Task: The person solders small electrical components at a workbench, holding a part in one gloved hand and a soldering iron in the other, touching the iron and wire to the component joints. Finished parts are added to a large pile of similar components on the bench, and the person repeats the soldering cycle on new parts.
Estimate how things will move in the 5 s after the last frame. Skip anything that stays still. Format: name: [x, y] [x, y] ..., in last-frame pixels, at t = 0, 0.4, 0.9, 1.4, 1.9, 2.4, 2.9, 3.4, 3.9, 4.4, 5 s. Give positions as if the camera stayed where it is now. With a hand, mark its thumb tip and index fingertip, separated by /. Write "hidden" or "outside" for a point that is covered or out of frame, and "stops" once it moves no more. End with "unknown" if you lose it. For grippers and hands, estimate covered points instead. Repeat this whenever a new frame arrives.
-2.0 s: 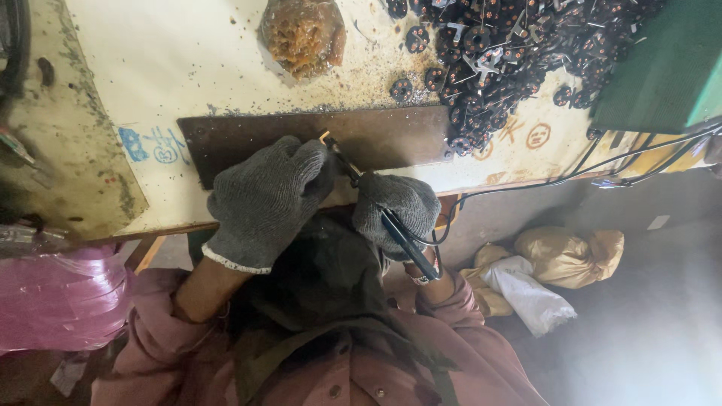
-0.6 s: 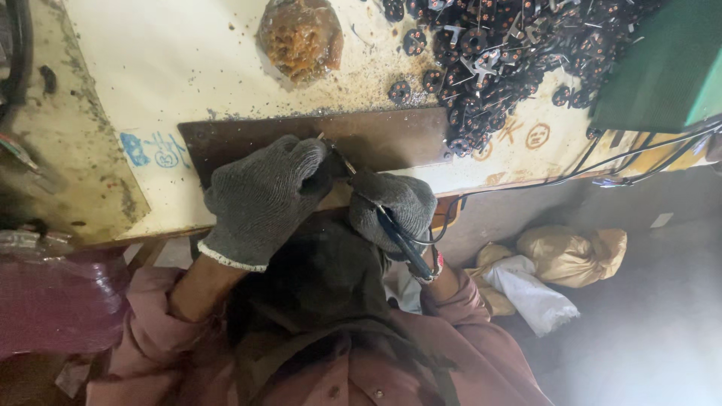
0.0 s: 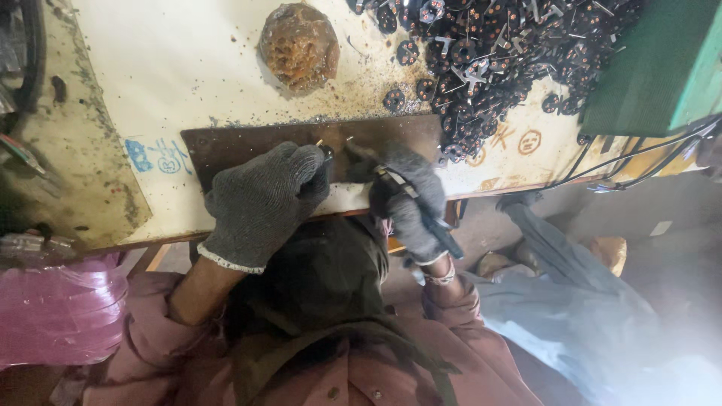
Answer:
soldering iron: [415, 203] [417, 221] [367, 188] [363, 232] [385, 220] [390, 212] [395, 219] [395, 207] [366, 209] stops
black cable with red and green wires: [319, 144] [319, 150] [318, 157] [317, 165] [326, 195] [319, 186] [302, 167] [266, 81] [323, 200] [328, 181] [326, 171]
small round black connector: [325, 151] [320, 166] [319, 165] [318, 164] [315, 159] [316, 163] [290, 146] [237, 54] [291, 121] [329, 167] [329, 166]
left hand: [322, 172]/[317, 160] [313, 183]/[307, 176] [325, 193]/[310, 169] [316, 176]/[299, 177] [318, 179]/[301, 173] [315, 204]/[313, 193] [304, 174]/[295, 168] [276, 99]/[264, 100] [316, 207]/[318, 192] [320, 195]/[318, 181] [323, 186]/[316, 172]
right hand: [375, 189]/[381, 173] [387, 200]/[388, 185] [327, 163]/[351, 138] [340, 199]/[341, 190] [330, 204]/[338, 190] [333, 196]/[341, 187] [349, 187]/[371, 185] [355, 173]/[359, 162] [339, 196]/[343, 169] [327, 197]/[346, 166] [331, 194]/[347, 163]

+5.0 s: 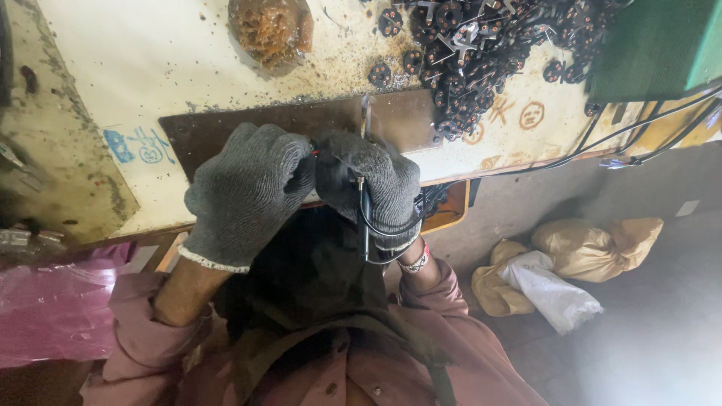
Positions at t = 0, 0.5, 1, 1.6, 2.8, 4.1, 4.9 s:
soldering iron: [363, 189] [376, 213] [376, 215] [379, 208] [372, 212] [378, 179] [353, 179]
black cable with red and green wires: [314, 153] [313, 150] [314, 151] [313, 149] [315, 150] [280, 145] [272, 169]
small round black connector: [316, 148] [316, 147] [317, 148] [315, 146] [318, 149] [283, 145] [294, 161]
left hand: [312, 169]/[303, 155] [308, 161]/[302, 152] [314, 170]/[307, 153] [310, 166]/[305, 153] [314, 169]/[307, 152] [272, 159]/[272, 153] [312, 171]/[303, 153]
right hand: [323, 178]/[336, 145] [348, 196]/[349, 184] [345, 199]/[351, 187] [345, 191]/[353, 183] [347, 201]/[350, 185] [366, 160]/[353, 131] [340, 178]/[330, 158]

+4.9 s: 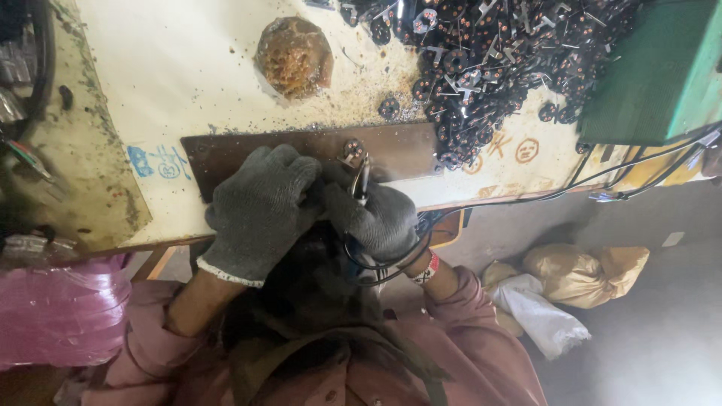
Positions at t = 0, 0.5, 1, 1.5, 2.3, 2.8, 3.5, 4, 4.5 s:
soldering iron: [358, 203] [410, 221] [402, 208] [396, 208] [375, 236] [391, 219] [396, 223] [383, 200] [390, 206]
black cable with red and green wires: [283, 192] [277, 208] hidden hidden hidden hidden hidden hidden hidden
black cable with red and green wires: hidden hidden hidden hidden [335, 201] [326, 203] [329, 211] [259, 106] [316, 172]
small round black connector: [354, 151] [352, 149] [352, 149] [352, 149] [352, 149] [352, 149] [352, 149] [349, 157] [324, 161]
left hand: [320, 194]/[313, 178] [260, 208]/[255, 179] [175, 87]/[157, 50] unknown
right hand: [345, 201]/[337, 182] [397, 185]/[388, 173] [388, 184]/[393, 168] [383, 178]/[388, 168] [362, 189]/[369, 193] [350, 201]/[367, 187] [341, 213]/[368, 190] [345, 173]/[365, 150] [351, 186]/[362, 172]

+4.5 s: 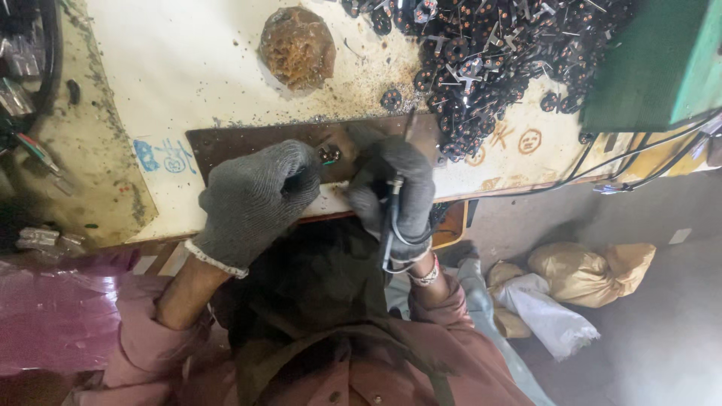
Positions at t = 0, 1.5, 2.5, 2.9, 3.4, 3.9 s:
soldering iron: [394, 197] [384, 222] [383, 222] [382, 222] [419, 223] [356, 190]
small round black connector: [328, 153] [331, 150] [331, 151] [330, 151] [314, 169] hidden
left hand: [311, 180]/[306, 167] [326, 173]/[322, 157] [330, 168]/[317, 165] [328, 171]/[320, 158] [307, 183]/[299, 179] [321, 186]/[306, 180]
right hand: [355, 179]/[365, 164] [357, 204]/[362, 191] [359, 198]/[360, 188] [358, 202]/[362, 192] [370, 179]/[390, 160] [329, 170]/[346, 148]

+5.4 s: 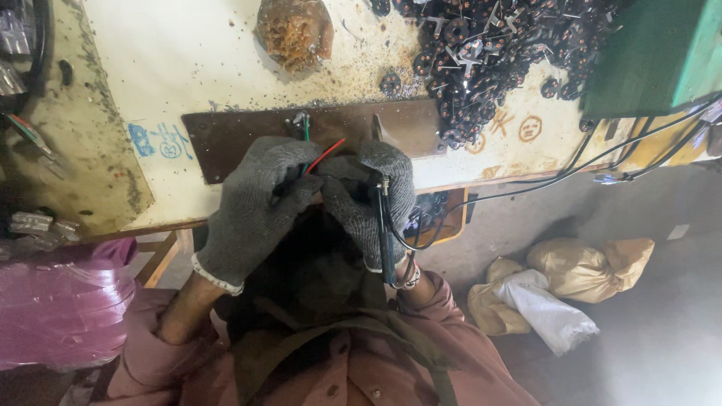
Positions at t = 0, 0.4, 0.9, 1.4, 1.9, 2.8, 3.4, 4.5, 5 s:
soldering iron: [382, 203] [396, 204] [384, 212] [391, 195] [395, 194] [397, 194] [372, 189] [396, 208] [368, 226]
black cable with red and green wires: [309, 167] [319, 170] [315, 170] [317, 171] [324, 173] [289, 140] [323, 160] [322, 152] [322, 149]
small round black connector: [302, 120] [319, 135] [309, 132] [312, 130] [316, 140] [279, 94] [324, 153] stops
left hand: [306, 180]/[308, 158] [308, 184]/[312, 170] [306, 178]/[304, 167] [310, 183]/[308, 169] [313, 185]/[310, 176] [298, 134]/[286, 125] [311, 164]/[310, 152] [314, 160]/[316, 151] [319, 165]/[313, 155]
right hand: [328, 181]/[337, 165] [336, 181]/[365, 162] [328, 189]/[347, 174] [333, 180]/[355, 152] [336, 184]/[347, 164] [350, 157]/[369, 144] [336, 168]/[350, 150] [344, 193]/[352, 173] [350, 216]/[348, 199]

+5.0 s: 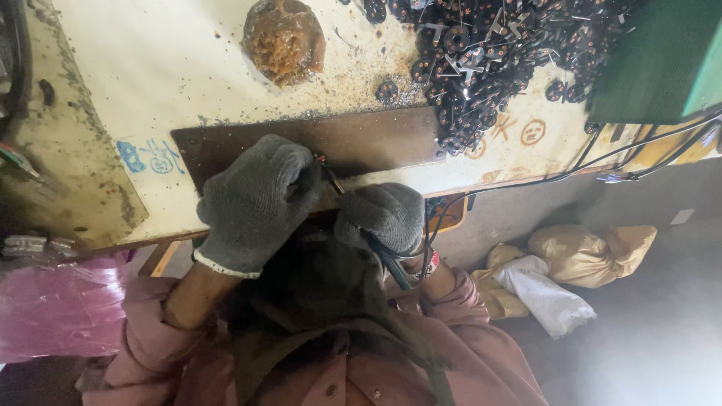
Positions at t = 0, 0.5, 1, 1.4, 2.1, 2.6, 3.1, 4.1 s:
soldering iron: [365, 231] [371, 230] [408, 207] [367, 200] [366, 200] [377, 227] [374, 226] [367, 229]
right hand: [347, 221]/[345, 204] [350, 211]/[347, 199] [368, 209]/[376, 168] [323, 181]/[340, 156] [323, 180]/[340, 155] [345, 201]/[355, 181] [346, 210]/[348, 193] [349, 202]/[346, 192]

